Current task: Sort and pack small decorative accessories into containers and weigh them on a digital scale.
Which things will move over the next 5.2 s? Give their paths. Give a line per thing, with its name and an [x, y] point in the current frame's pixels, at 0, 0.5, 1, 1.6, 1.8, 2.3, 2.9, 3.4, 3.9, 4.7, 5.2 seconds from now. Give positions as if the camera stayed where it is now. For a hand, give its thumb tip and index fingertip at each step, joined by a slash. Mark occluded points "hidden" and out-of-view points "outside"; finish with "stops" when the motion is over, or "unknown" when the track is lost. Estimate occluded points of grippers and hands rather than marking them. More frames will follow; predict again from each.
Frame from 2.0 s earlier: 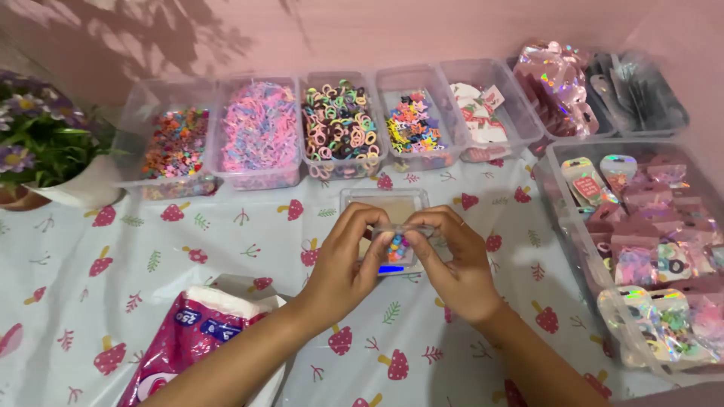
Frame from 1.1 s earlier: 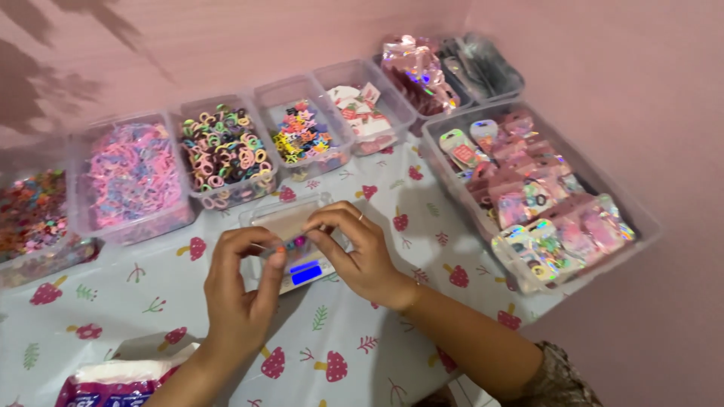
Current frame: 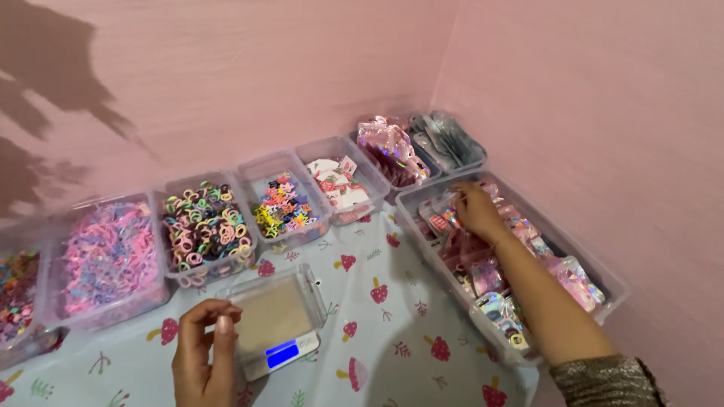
clear zip pouch for charms: hidden hidden hidden hidden hidden [447, 131] [390, 132] [259, 237] [249, 213] [239, 217] [240, 215]
left hand: [223, 320]/[227, 305] [222, 317]/[227, 307] [229, 322]/[241, 310] [231, 322]/[242, 312] [231, 323]/[243, 313] [233, 324]/[244, 314] [239, 325]/[256, 318] [220, 158]/[273, 204] [207, 208]/[261, 187] [218, 215]/[261, 205] [218, 219]/[262, 205]
right hand: [458, 196]/[449, 188] [466, 187]/[456, 182] [448, 158]/[433, 151] [451, 169]/[442, 163] [453, 167]/[443, 155] [464, 151]/[462, 151] [418, 128]/[419, 121] [278, 207]/[259, 199] [251, 208]/[249, 202] [289, 180]/[277, 167] [342, 207]/[339, 187]

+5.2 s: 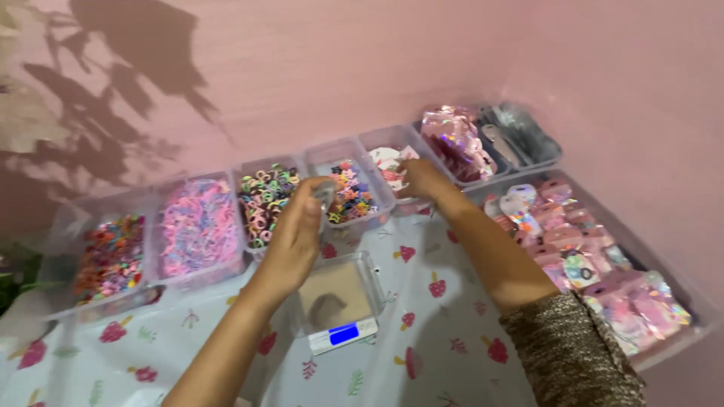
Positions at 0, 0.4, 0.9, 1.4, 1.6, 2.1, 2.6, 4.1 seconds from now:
clear zip pouch for charms: [325, 198] [320, 199] [319, 213] [322, 230] [323, 235] [319, 240] [304, 207] [10, 272]
small printed paper label: hidden [396, 160] [313, 191] [318, 224] hidden hidden hidden hidden
left hand: [309, 200]/[342, 190] [289, 190]/[339, 188] [286, 190]/[321, 179] [277, 185]/[342, 179] [274, 189]/[357, 194] [279, 187]/[358, 217] [275, 175]/[332, 192] outside/[45, 266]
right hand: [398, 195]/[397, 175] [389, 166]/[391, 156] [329, 188]/[310, 179] [326, 205]/[309, 202] [321, 230]/[307, 202] [323, 235]/[310, 208] [325, 209]/[302, 190] [153, 237]/[151, 230]

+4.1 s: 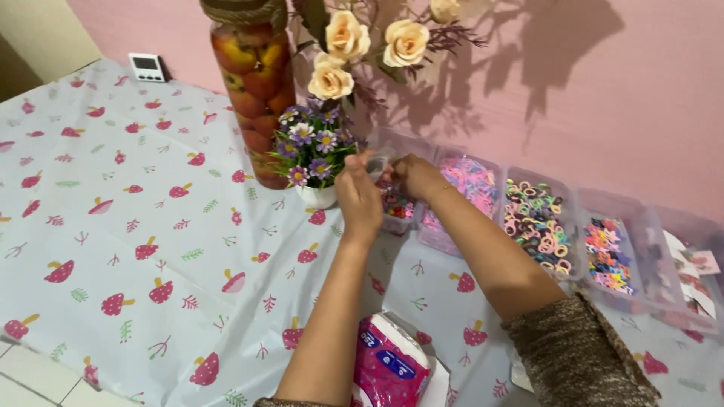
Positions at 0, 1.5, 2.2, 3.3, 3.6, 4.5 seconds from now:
clear zip pouch for charms: [377, 170] [356, 160] [379, 165] [385, 167] [382, 163] [386, 168]
left hand: [341, 160]/[386, 176] [316, 150]/[378, 153] [348, 139]/[368, 137] [350, 138]/[371, 138] [342, 134]/[355, 127] [345, 129]/[392, 129]
right hand: [396, 181]/[396, 174] [356, 186]/[363, 169] [386, 154]/[382, 143] [407, 165]/[394, 176] [397, 161]/[384, 163] [396, 158]/[386, 170]

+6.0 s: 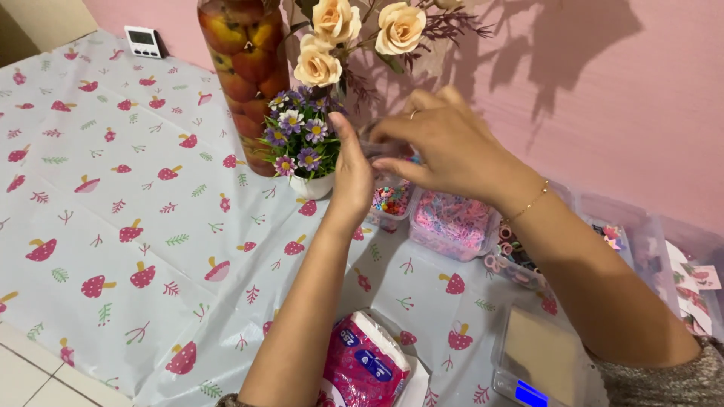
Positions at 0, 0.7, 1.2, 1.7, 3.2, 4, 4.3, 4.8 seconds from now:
clear zip pouch for charms: [384, 162] [367, 141] [359, 144] [364, 143] [380, 157] [387, 157] [385, 158] [381, 161]
left hand: [335, 119]/[394, 129] [319, 122]/[378, 113] [315, 125]/[373, 119] [319, 125]/[379, 124] [331, 120]/[350, 113] [344, 118]/[382, 117] [338, 118]/[386, 114] [331, 122]/[363, 111]
right hand: [378, 173]/[372, 149] [383, 123]/[383, 113] [358, 185]/[364, 170] [371, 182]/[376, 167] [388, 138]/[383, 131] [375, 129]/[379, 124] [370, 137]/[378, 132] [371, 136]/[373, 142]

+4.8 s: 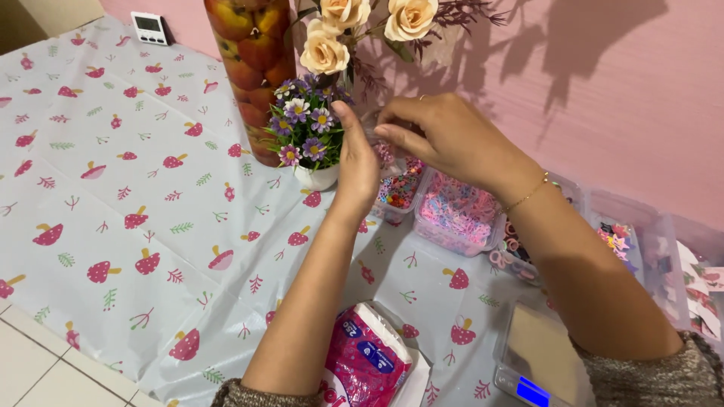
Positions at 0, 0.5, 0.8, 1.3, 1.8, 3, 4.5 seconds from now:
clear zip pouch for charms: [388, 154] [387, 152] [375, 138] [371, 136] [375, 137] [375, 138] [387, 144]
left hand: [338, 112]/[371, 102] [338, 118]/[389, 107] [325, 105]/[393, 119] [318, 102]/[389, 111] [322, 104]/[390, 114] [322, 105]/[390, 115] [334, 104]/[360, 94]
right hand: [379, 128]/[380, 134] [368, 119]/[390, 152] [431, 81]/[417, 102] [377, 164]/[382, 161] [388, 164]/[391, 157] [377, 176]/[376, 158] [389, 113]/[381, 104]

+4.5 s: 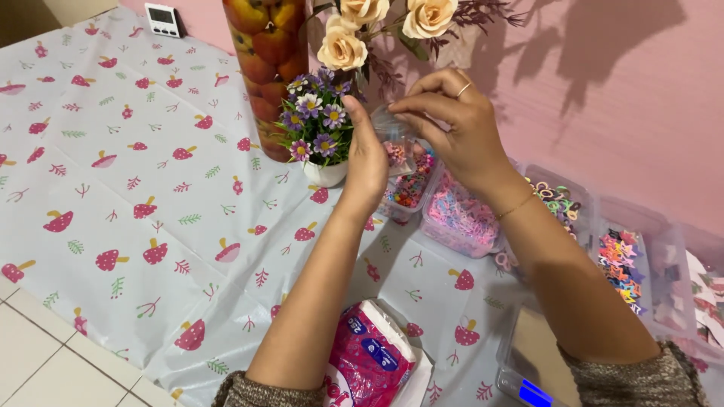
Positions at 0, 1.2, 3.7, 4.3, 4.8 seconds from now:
left hand: [346, 102]/[370, 93] [356, 103]/[429, 122] [350, 106]/[391, 122] [357, 104]/[378, 105] [354, 105]/[371, 98]
right hand: [400, 113]/[393, 104] [393, 126]/[403, 104] [381, 182]/[393, 156] [411, 123]/[406, 109] [403, 120]/[404, 101]

